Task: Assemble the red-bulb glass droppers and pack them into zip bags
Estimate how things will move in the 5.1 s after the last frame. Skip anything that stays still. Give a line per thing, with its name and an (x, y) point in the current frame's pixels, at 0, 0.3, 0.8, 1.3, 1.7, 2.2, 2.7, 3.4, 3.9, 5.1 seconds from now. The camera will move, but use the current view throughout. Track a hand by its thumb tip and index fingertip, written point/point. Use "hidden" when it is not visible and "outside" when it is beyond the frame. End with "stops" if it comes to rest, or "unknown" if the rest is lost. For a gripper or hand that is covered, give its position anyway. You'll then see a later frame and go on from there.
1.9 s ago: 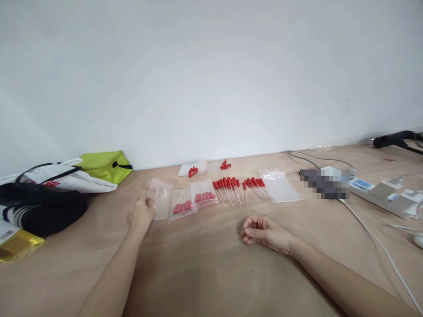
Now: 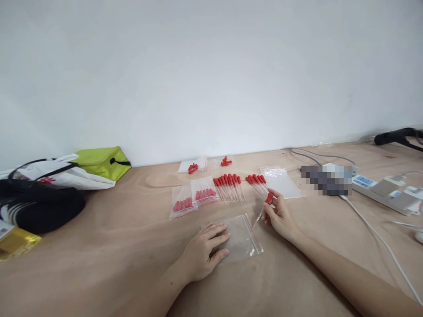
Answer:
clear zip bag: (233, 240) (233, 240) (232, 235) (231, 237) (237, 231) stops
red-bulb glass dropper: (263, 210) (258, 212) (245, 224) (239, 228) (244, 224) (235, 232) stops
red-bulb glass dropper: hidden hidden hidden hidden (254, 186) (254, 186) (258, 192) (266, 204) (247, 220) (232, 228)
left hand: (227, 253)/(232, 236) (227, 251)/(232, 230) (225, 248)/(231, 225) (225, 246)/(233, 226) (220, 247)/(224, 231) (220, 246)/(226, 231) (219, 243)/(224, 230) (219, 243)/(226, 229) (219, 242)/(224, 223) (220, 244)/(225, 227)
right hand: (264, 202)/(267, 191) (261, 204)/(264, 198) (253, 226)/(252, 222) (246, 228)/(241, 228) (252, 224)/(255, 219) (251, 222)/(250, 225) (242, 186)/(241, 182) (263, 200)/(273, 190) (253, 218)/(255, 217) (257, 185)/(258, 176)

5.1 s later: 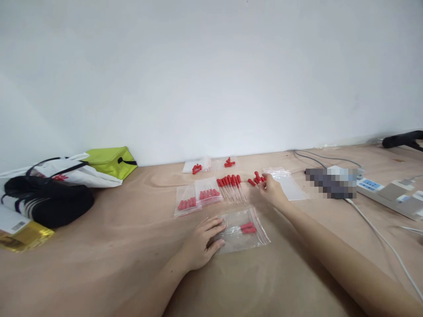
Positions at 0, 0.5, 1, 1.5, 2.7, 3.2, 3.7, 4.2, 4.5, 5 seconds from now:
clear zip bag: (241, 231) (239, 229) (238, 229) (239, 227) (235, 225) (236, 224) (236, 224) (235, 224) (234, 225) (236, 228)
red-bulb glass dropper: (260, 183) (257, 212) (241, 221) (232, 219) stops
red-bulb glass dropper: hidden (258, 187) (258, 187) (257, 186) (265, 200) (253, 209) (244, 215) (236, 219) (231, 222) (233, 222)
left hand: (223, 243)/(228, 226) (222, 241)/(227, 222) (222, 240)/(227, 220) (221, 239)/(229, 228) (223, 243)/(231, 231) (223, 243)/(232, 231) (223, 243)/(233, 233) (222, 244)/(233, 235) (222, 247)/(233, 236) (218, 236)/(222, 230)
right hand: (261, 186)/(261, 177) (264, 201)/(263, 201) (250, 215)/(254, 216) (258, 196)/(255, 195) (264, 195)/(270, 187) (260, 200)/(261, 198) (247, 211)/(250, 211) (247, 211)/(244, 215) (246, 215)/(243, 217) (241, 189)/(241, 183)

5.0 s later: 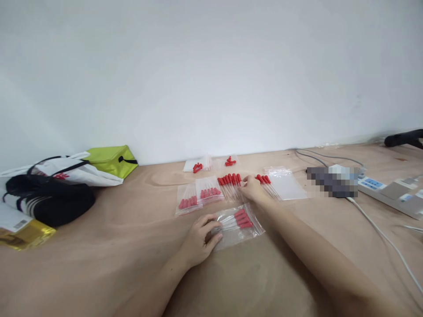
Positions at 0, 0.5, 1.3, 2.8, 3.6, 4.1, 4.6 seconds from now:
clear zip bag: (237, 226) (237, 226) (236, 225) (234, 221) (235, 223) (239, 235) (236, 226)
red-bulb glass dropper: (241, 186) (247, 185) (266, 209) (249, 223) (239, 229) (236, 243) (233, 236)
left hand: (218, 235)/(223, 228) (219, 235)/(225, 228) (217, 234)/(230, 229) (221, 236)/(227, 223) (220, 236)/(227, 223) (213, 233)/(226, 225) (214, 217)/(209, 230)
right hand: (241, 188)/(242, 182) (244, 187)/(246, 184) (262, 211)/(269, 196) (254, 215)/(260, 222) (252, 219)/(258, 222) (241, 222)/(249, 223) (253, 211)/(256, 218)

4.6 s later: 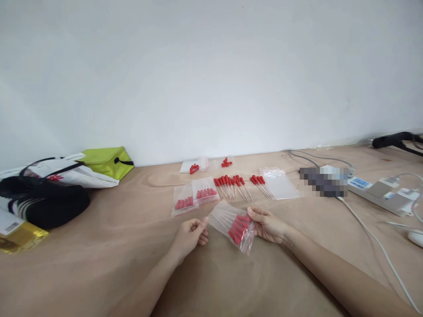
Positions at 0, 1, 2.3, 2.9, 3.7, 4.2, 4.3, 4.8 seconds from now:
clear zip bag: (231, 225) (185, 197) stops
clear zip bag: hidden (281, 184) (279, 184) (228, 207) (220, 227) stops
left hand: (210, 217)/(206, 230) (184, 193)/(179, 186) (215, 217)/(218, 214) (218, 212)/(214, 198) (229, 241)/(227, 215) stops
right hand: (248, 211)/(251, 217) (241, 216)/(244, 217) (276, 185)/(284, 186) (229, 212)/(229, 214) (236, 222)/(239, 214) (236, 225)/(236, 219) (236, 227)/(239, 216) (240, 249)/(233, 238)

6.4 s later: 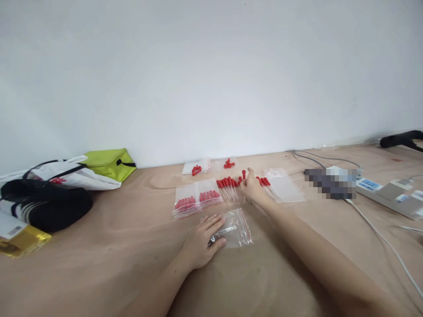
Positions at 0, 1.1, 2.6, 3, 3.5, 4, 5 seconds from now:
red-bulb glass dropper: (244, 182) (230, 232) (234, 231) stops
red-bulb glass dropper: hidden hidden (263, 204) (238, 223) (234, 227) stops
red-bulb glass dropper: hidden hidden hidden hidden hidden (258, 185) (238, 222)
right hand: (245, 184)/(248, 170) (239, 239)/(245, 232) (267, 200)/(271, 196) (248, 219)/(246, 221) (251, 191)/(251, 187) (254, 189)/(256, 178) (246, 216)/(249, 218)

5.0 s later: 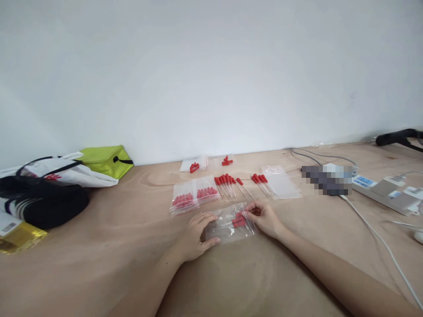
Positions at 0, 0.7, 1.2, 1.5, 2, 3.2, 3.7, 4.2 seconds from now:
red-bulb glass dropper: (245, 188) (252, 183) (266, 200) (261, 200) (256, 204) (234, 219) (230, 221) (230, 221)
right hand: (243, 212)/(246, 214) (248, 188)/(251, 175) (266, 195)/(272, 193) (261, 196)/(267, 197) (261, 198)/(264, 199) (243, 219)/(244, 219) (247, 198)/(246, 199) unknown

